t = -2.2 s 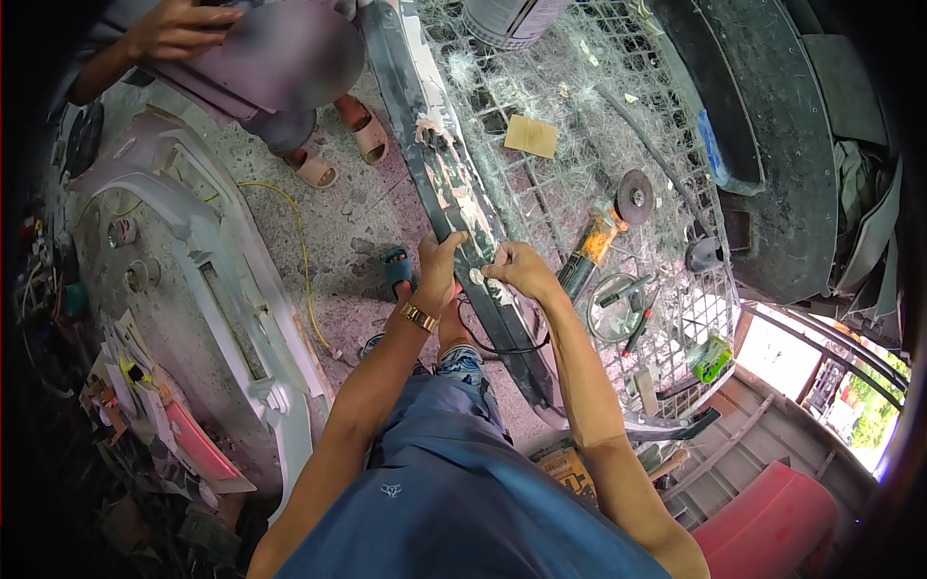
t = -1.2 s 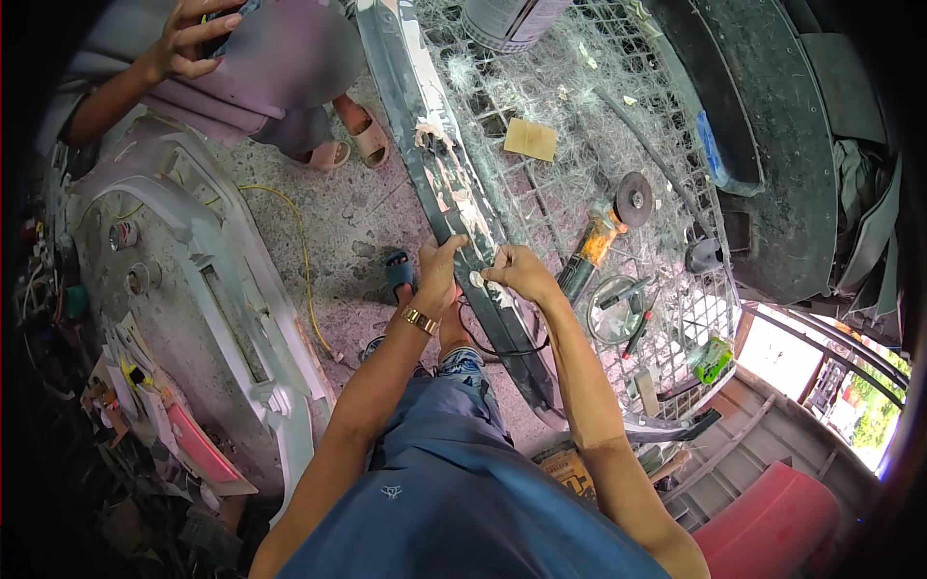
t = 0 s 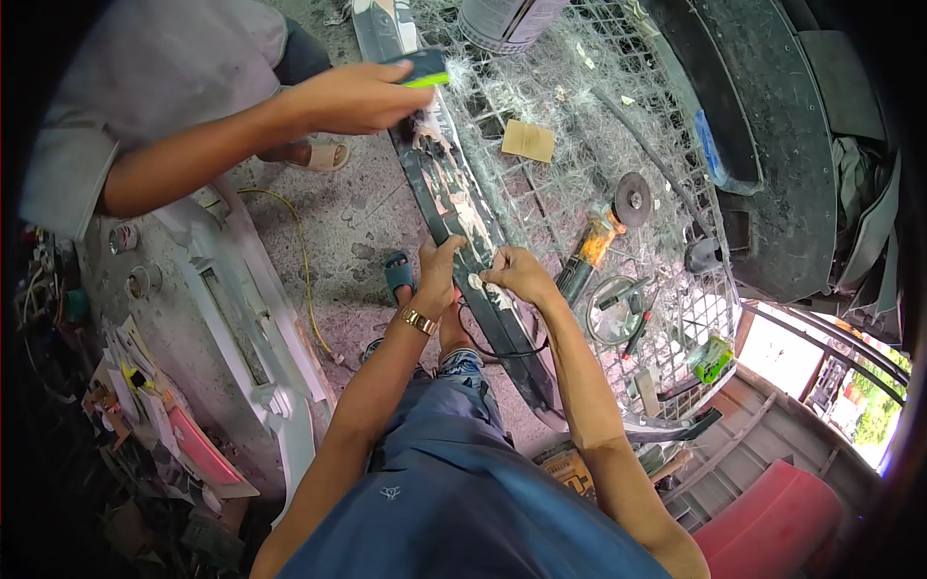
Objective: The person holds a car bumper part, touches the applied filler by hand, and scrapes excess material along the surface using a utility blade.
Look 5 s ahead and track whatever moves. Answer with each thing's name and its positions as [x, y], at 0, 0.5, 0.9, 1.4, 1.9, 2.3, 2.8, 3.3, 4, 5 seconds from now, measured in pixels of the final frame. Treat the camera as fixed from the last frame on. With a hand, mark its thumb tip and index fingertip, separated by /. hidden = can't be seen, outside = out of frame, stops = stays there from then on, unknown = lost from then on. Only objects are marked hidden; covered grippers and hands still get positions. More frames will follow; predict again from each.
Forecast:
left hand: [462, 238]/[460, 234] [448, 227]/[457, 228] [446, 221]/[457, 219] [446, 226]/[454, 228] [436, 215]/[457, 218] [439, 214]/[465, 219] [426, 210]/[453, 217] [388, 276]/[390, 288] [366, 312]/[380, 307] [422, 214]/[425, 213]
right hand: [482, 276]/[501, 276] [483, 278]/[502, 277] [482, 278]/[500, 276] [482, 278]/[502, 277] [483, 278]/[502, 276] [487, 276]/[503, 277] [520, 286]/[529, 295] [464, 365]/[463, 366] [443, 376]/[443, 376] [501, 309]/[497, 307]

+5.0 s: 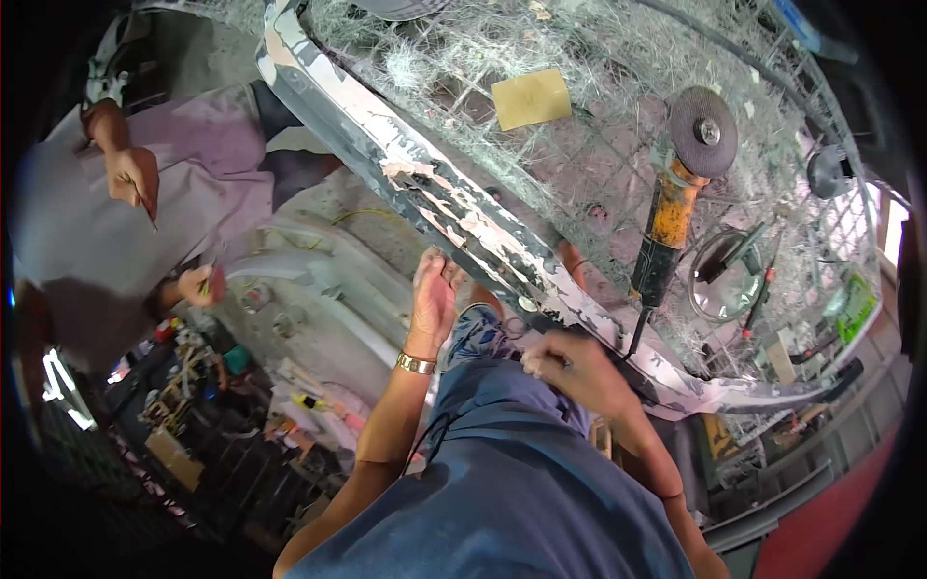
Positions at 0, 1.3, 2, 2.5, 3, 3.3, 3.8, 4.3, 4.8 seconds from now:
left hand: [436, 257]/[445, 248] [481, 250]/[489, 237] [488, 249]/[486, 236] [478, 248]/[481, 237] [473, 247]/[474, 234] [475, 250]/[476, 237] [477, 244]/[482, 236] stops
right hand: [536, 359]/[535, 352] [471, 257]/[480, 192] [469, 256]/[479, 194] [467, 258]/[478, 192] [505, 271]/[526, 204] [513, 341]/[535, 290] [498, 390]/[509, 363] [489, 384]/[503, 362] [480, 376]/[493, 356]

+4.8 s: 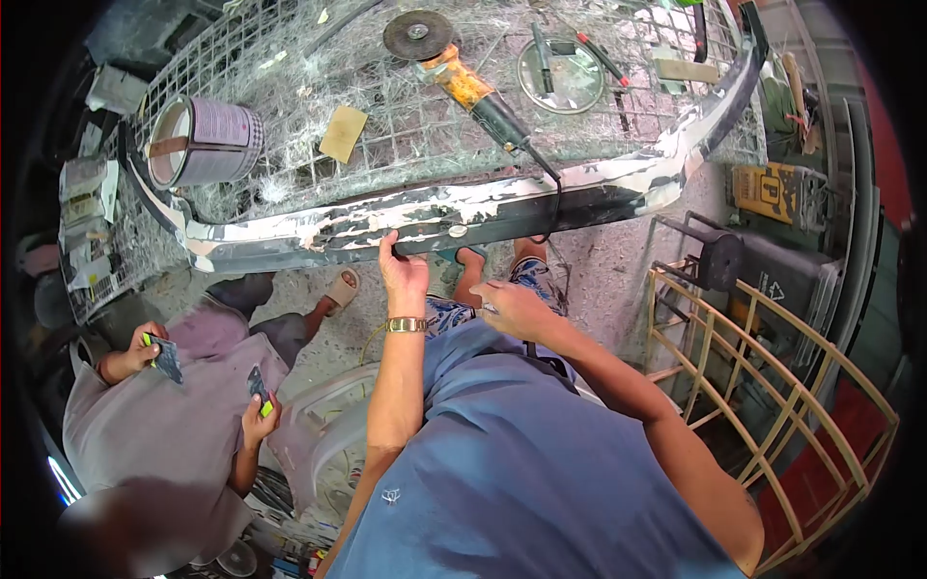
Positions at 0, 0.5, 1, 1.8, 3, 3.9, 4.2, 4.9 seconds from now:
small utility blade: [490, 307] [497, 310] [481, 272] [448, 198] hidden hidden [535, 315] [449, 220]
left hand: [393, 231]/[394, 225] [394, 231]/[393, 225] [393, 232]/[393, 224] [392, 231]/[393, 227] [391, 237]/[398, 229] [533, 310]/[526, 304] [448, 274]/[457, 264] [424, 229]/[429, 221]
right hand: [483, 314]/[478, 291] [491, 315]/[485, 293] [454, 204]/[448, 174] [450, 207]/[447, 192] [522, 340]/[523, 330] [508, 351]/[515, 333] [528, 316]/[528, 304] [465, 229]/[463, 216]

